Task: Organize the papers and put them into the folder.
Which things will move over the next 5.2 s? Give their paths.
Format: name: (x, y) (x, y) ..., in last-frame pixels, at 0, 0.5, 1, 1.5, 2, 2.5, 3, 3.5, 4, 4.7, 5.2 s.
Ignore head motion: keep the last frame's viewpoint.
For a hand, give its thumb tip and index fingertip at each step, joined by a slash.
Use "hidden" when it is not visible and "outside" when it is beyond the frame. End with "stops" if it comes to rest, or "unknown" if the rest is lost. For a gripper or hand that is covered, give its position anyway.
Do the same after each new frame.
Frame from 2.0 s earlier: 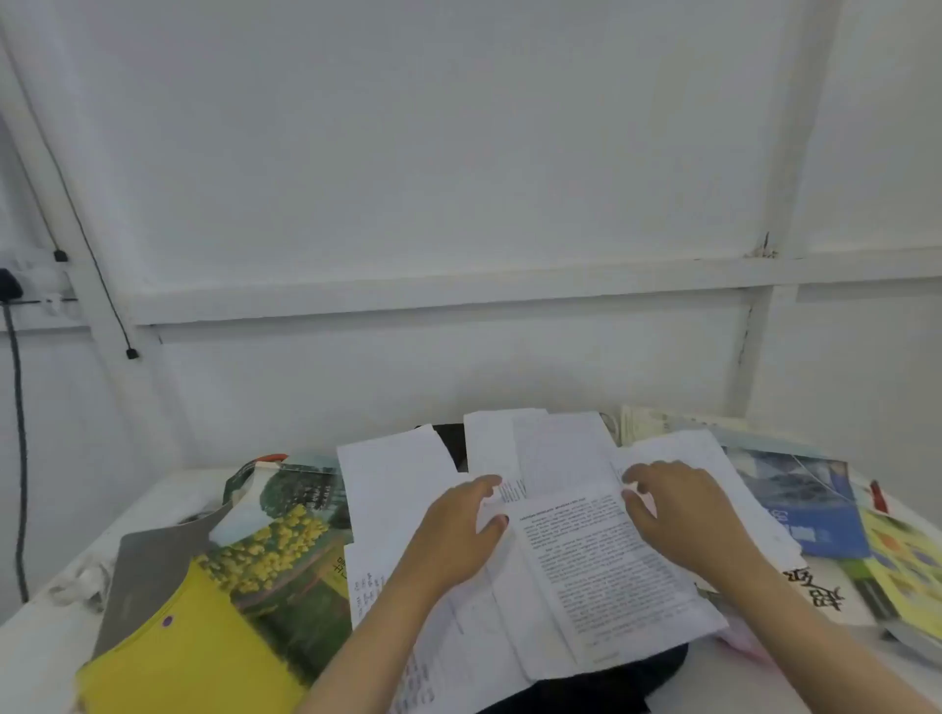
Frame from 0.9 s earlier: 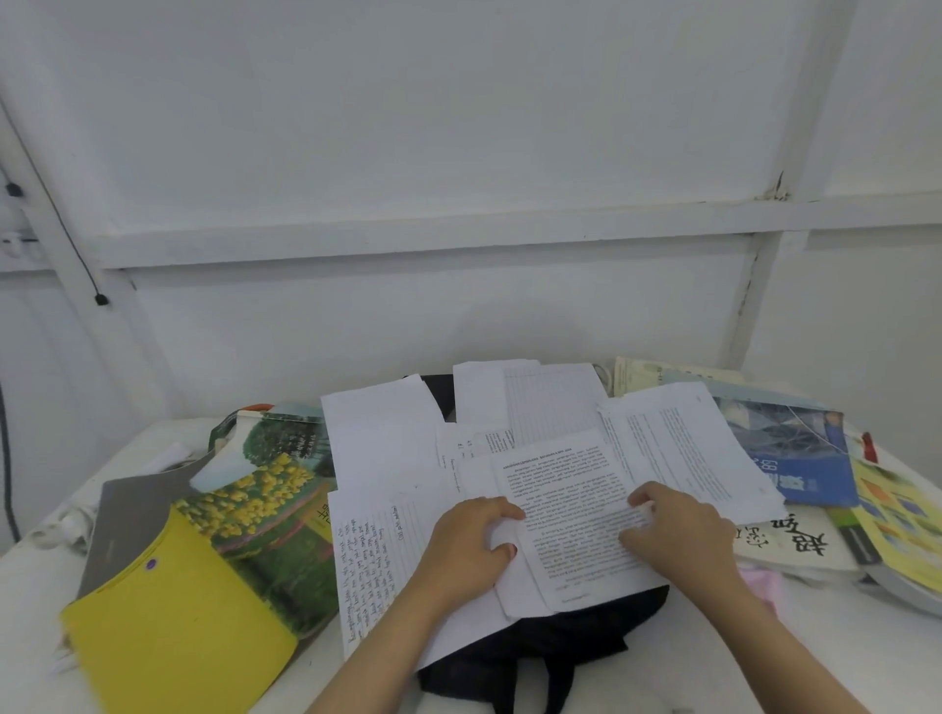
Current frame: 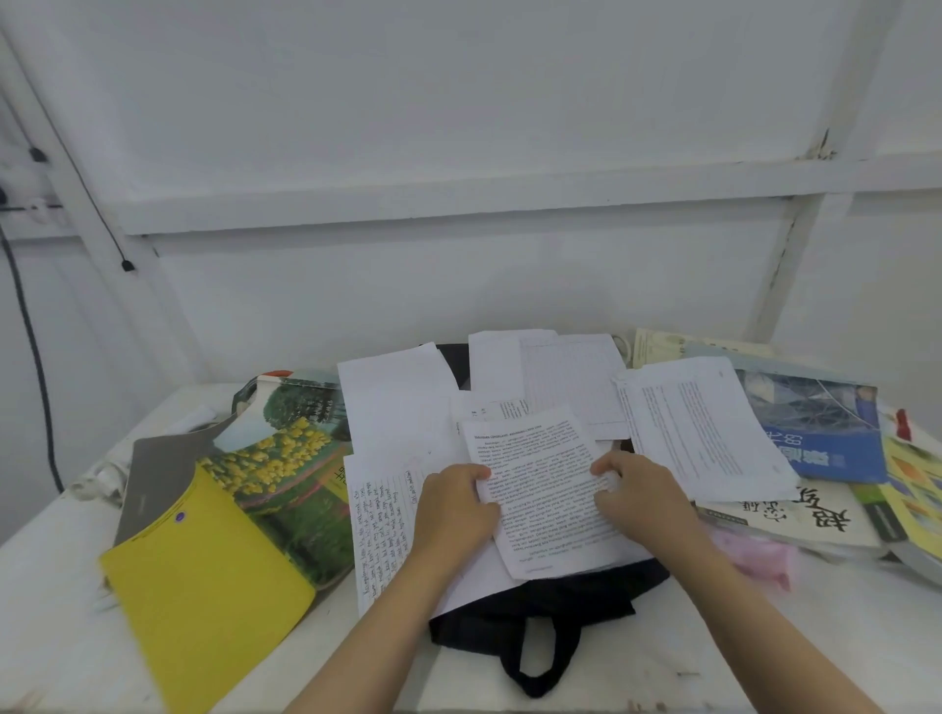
stack of printed papers: (548, 493) (545, 493) (537, 498) (492, 489) (440, 548) (419, 551) (392, 527) (384, 476) (431, 451) (505, 490) (490, 492)
left hand: (490, 494)/(490, 454) (492, 502)/(489, 461) (503, 496)/(506, 456) (441, 473)/(451, 434) (377, 537)/(384, 501) (359, 540)/(372, 495) (326, 517)/(341, 474) (335, 455)/(340, 404) (372, 448)/(376, 387) (465, 478)/(456, 443) (451, 478)/(458, 438)
right hand: (603, 486)/(591, 462) (597, 488)/(592, 463) (585, 488)/(583, 464) (545, 470)/(537, 455) (493, 514)/(476, 492) (468, 539)/(459, 514) (458, 517)/(439, 499) (458, 503)/(443, 477) (494, 465)/(481, 431) (555, 492)/(539, 460) (534, 483)/(527, 460)

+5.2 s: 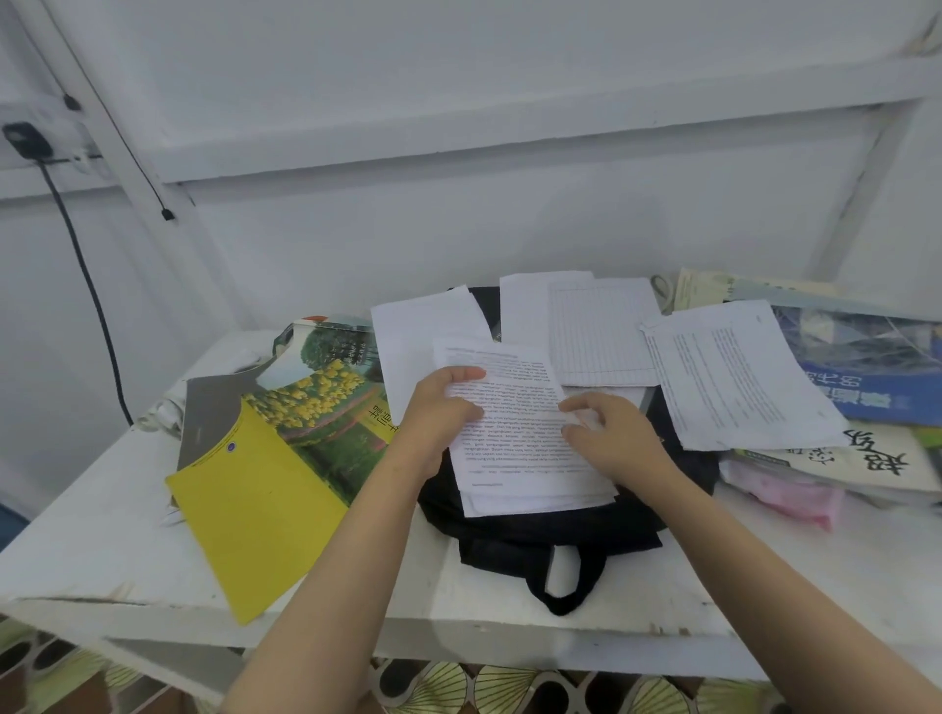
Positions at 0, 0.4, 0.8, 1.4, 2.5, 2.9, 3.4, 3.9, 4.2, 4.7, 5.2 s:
stack of printed papers: (518, 428) (483, 383) (500, 365) (523, 346) (726, 383) (731, 393) (694, 335) (607, 336) (604, 348) (567, 309) (545, 332)
left hand: (479, 414)/(486, 375) (443, 393)/(457, 340) (450, 395)/(476, 377) (474, 400)/(500, 391) (677, 417)/(700, 397) (679, 417)/(702, 397) (646, 369)/(662, 326) (567, 353)/(574, 331) (575, 358)/(582, 336) (523, 316)/(537, 285) (512, 333)/(515, 314)
right hand: (563, 420)/(556, 399) (549, 388)/(535, 344) (570, 383)/(551, 352) (599, 391)/(570, 366) (809, 412)/(771, 378) (805, 402)/(779, 382) (762, 360)/(738, 333) (658, 344)/(645, 324) (660, 344)/(648, 326) (627, 316)/(616, 294) (592, 338)/(583, 321)

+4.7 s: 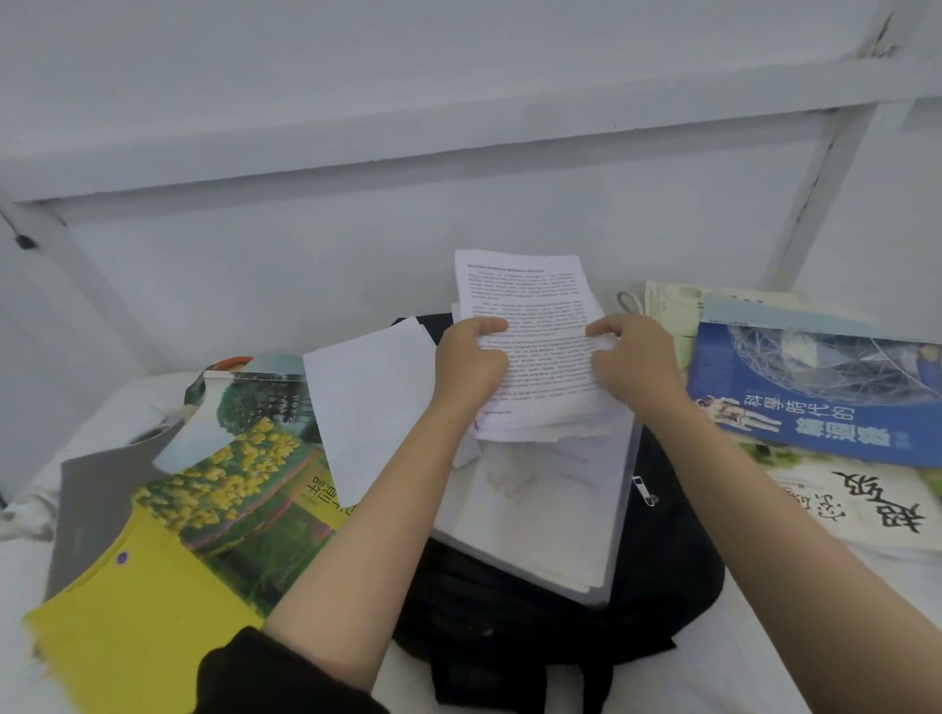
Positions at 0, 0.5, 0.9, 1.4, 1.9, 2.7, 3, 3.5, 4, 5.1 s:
stack of printed papers: (537, 347) (513, 370) (516, 348) (534, 293) (543, 347) (517, 359) (431, 350) (371, 408) (414, 402) (535, 356)
blank white sheet: (377, 405) (377, 405) (377, 405) (377, 405) (377, 405) (377, 405) (329, 386) hidden hidden hidden
left hand: (488, 360)/(501, 320) (475, 374)/(477, 350) (476, 358)/(496, 323) (490, 358)/(512, 303) (497, 417)/(514, 395) (476, 428)/(485, 372) (401, 411)/(406, 361) (347, 457)/(333, 408) (388, 459)/(382, 394) (473, 420)/(482, 376)
right hand: (606, 354)/(591, 327) (566, 375)/(553, 352) (560, 370)/(557, 347) (591, 321)/(591, 288) (598, 392)/(582, 378) (568, 412)/(568, 344) (496, 383)/(482, 310) (435, 419)/(418, 358) (463, 388)/(451, 352) (582, 409)/(581, 373)

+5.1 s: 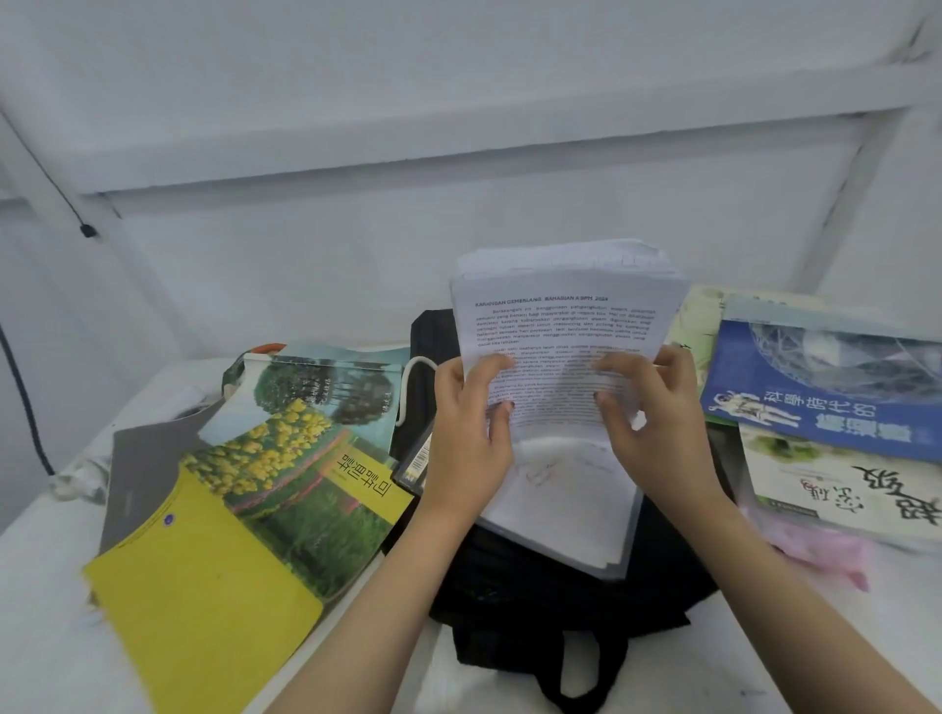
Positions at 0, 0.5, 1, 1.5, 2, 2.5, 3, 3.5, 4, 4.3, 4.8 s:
stack of printed papers: (559, 342) (561, 361) (558, 337) (553, 338) (581, 360) (647, 426) (726, 426) (776, 427) (684, 407) (595, 402) (551, 404)
clear-cover plastic folder: (548, 471) (548, 471) (548, 471) (548, 471) (548, 471) (548, 471) (548, 471) (555, 419) (512, 402) (454, 397) (416, 390)
left hand: (498, 401)/(509, 358) (533, 355)/(495, 276) (513, 320)/(510, 275) (505, 395)/(517, 381) (543, 415)/(555, 388) (603, 450)/(620, 384) (608, 384)/(624, 374) (633, 473)/(655, 437) (483, 344)/(492, 329) (330, 330)/(357, 307) (398, 368)/(391, 333)
right hand: (603, 394)/(604, 359) (591, 351)/(629, 271) (591, 309)/(601, 281) (601, 388)/(586, 365) (633, 393)/(613, 366) (706, 454)/(685, 395) (782, 464)/(788, 401) (831, 476)/(836, 419) (739, 444)/(734, 385) (645, 426)/(635, 371) (592, 423)/(577, 378)

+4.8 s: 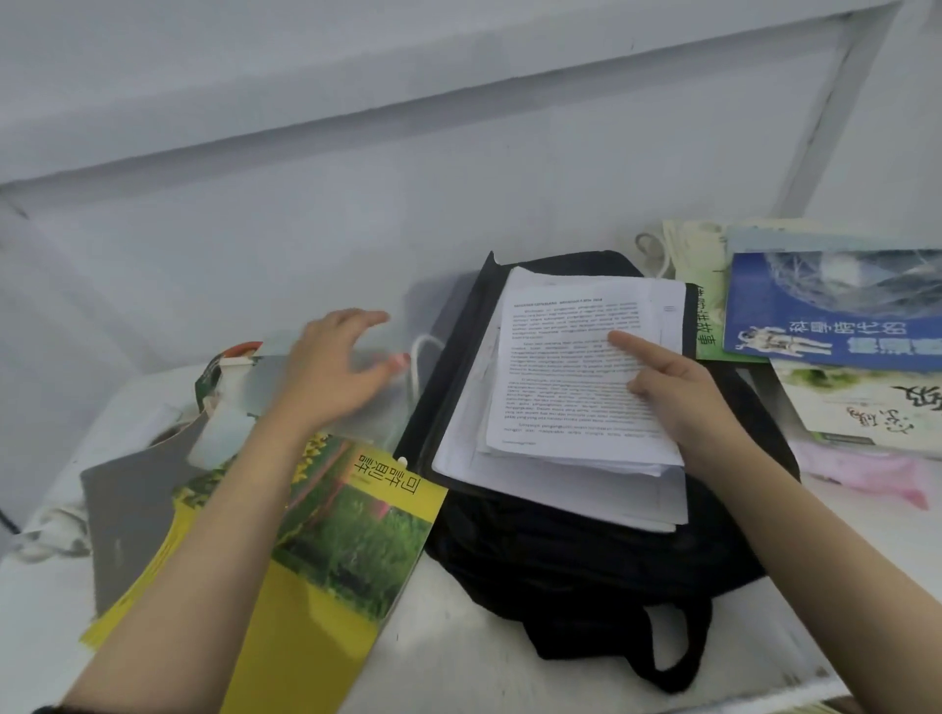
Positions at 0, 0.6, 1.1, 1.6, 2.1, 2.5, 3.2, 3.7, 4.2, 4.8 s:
stack of printed papers: (584, 368) (530, 367) (501, 333) (421, 327) (380, 335) (329, 319) (329, 326) (345, 323) (454, 313) (564, 372)
clear-cover plastic folder: (449, 375) (426, 381) (410, 410) (408, 408) (422, 388) (415, 377) (424, 377) (446, 374) (504, 387) (575, 395)
left hand: (411, 352)/(391, 314) (379, 363)/(397, 344) (383, 387)/(373, 334) (402, 407)/(374, 325) (402, 412)/(374, 329) (403, 414)/(380, 328) (369, 361)/(367, 308) (290, 314)/(305, 300) (419, 227)/(422, 186) (483, 384)/(495, 365)
right hand: (631, 382)/(607, 335) (581, 366)/(549, 328) (547, 330)/(509, 298) (463, 326)/(463, 289) (460, 326)/(443, 305) (415, 316)/(426, 292) (466, 325)/(450, 315) (468, 350)/(463, 331) (509, 279)/(484, 320) (692, 363)/(664, 379)

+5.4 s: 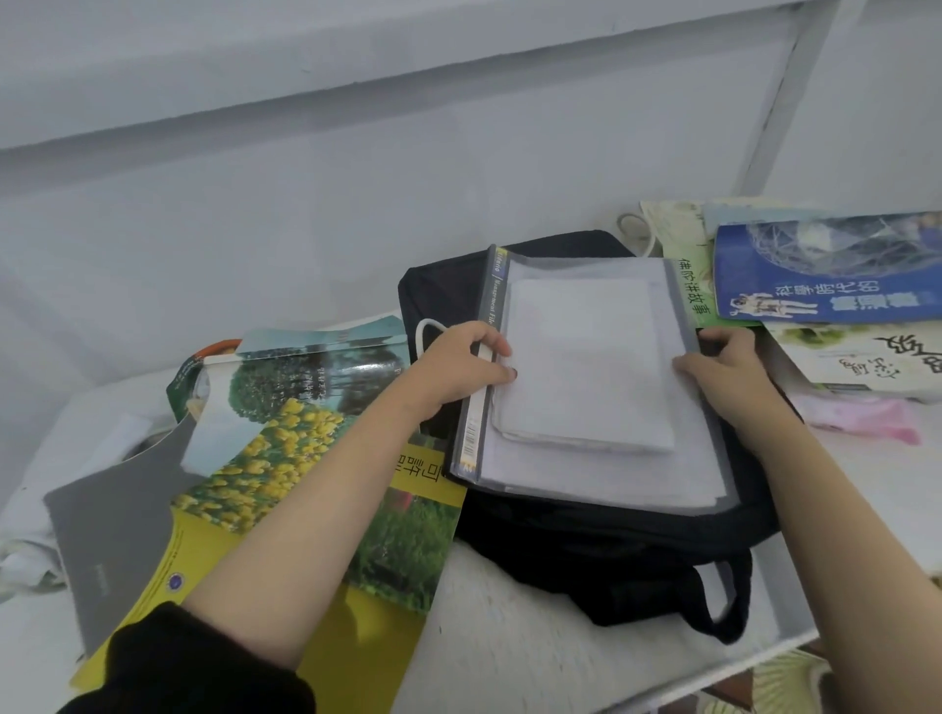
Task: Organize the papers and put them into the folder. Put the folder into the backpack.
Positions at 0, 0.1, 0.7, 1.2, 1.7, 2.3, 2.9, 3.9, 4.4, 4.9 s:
stack of printed papers: (583, 362) (587, 362) (626, 306) (769, 411) (896, 550) (925, 595) (853, 659) outside (841, 684) (817, 676)
clear-cover plastic folder: (592, 380) (593, 379) (621, 328) (754, 440) (858, 563) (869, 605) (805, 654) (917, 706) (806, 697) (787, 688)
left hand: (515, 370)/(513, 350) (518, 376)/(522, 348) (530, 340)/(535, 259) (664, 441)/(666, 344) (760, 552)/(791, 458) (775, 502)/(807, 435) (707, 590)/(778, 544) (637, 452)/(683, 400) (616, 438)/(645, 292) (612, 417)/(656, 403)
right hand: (678, 354)/(698, 332) (673, 361)/(694, 323) (734, 323)/(721, 274) (874, 438)/(847, 375) outside outside outside outside outside outside

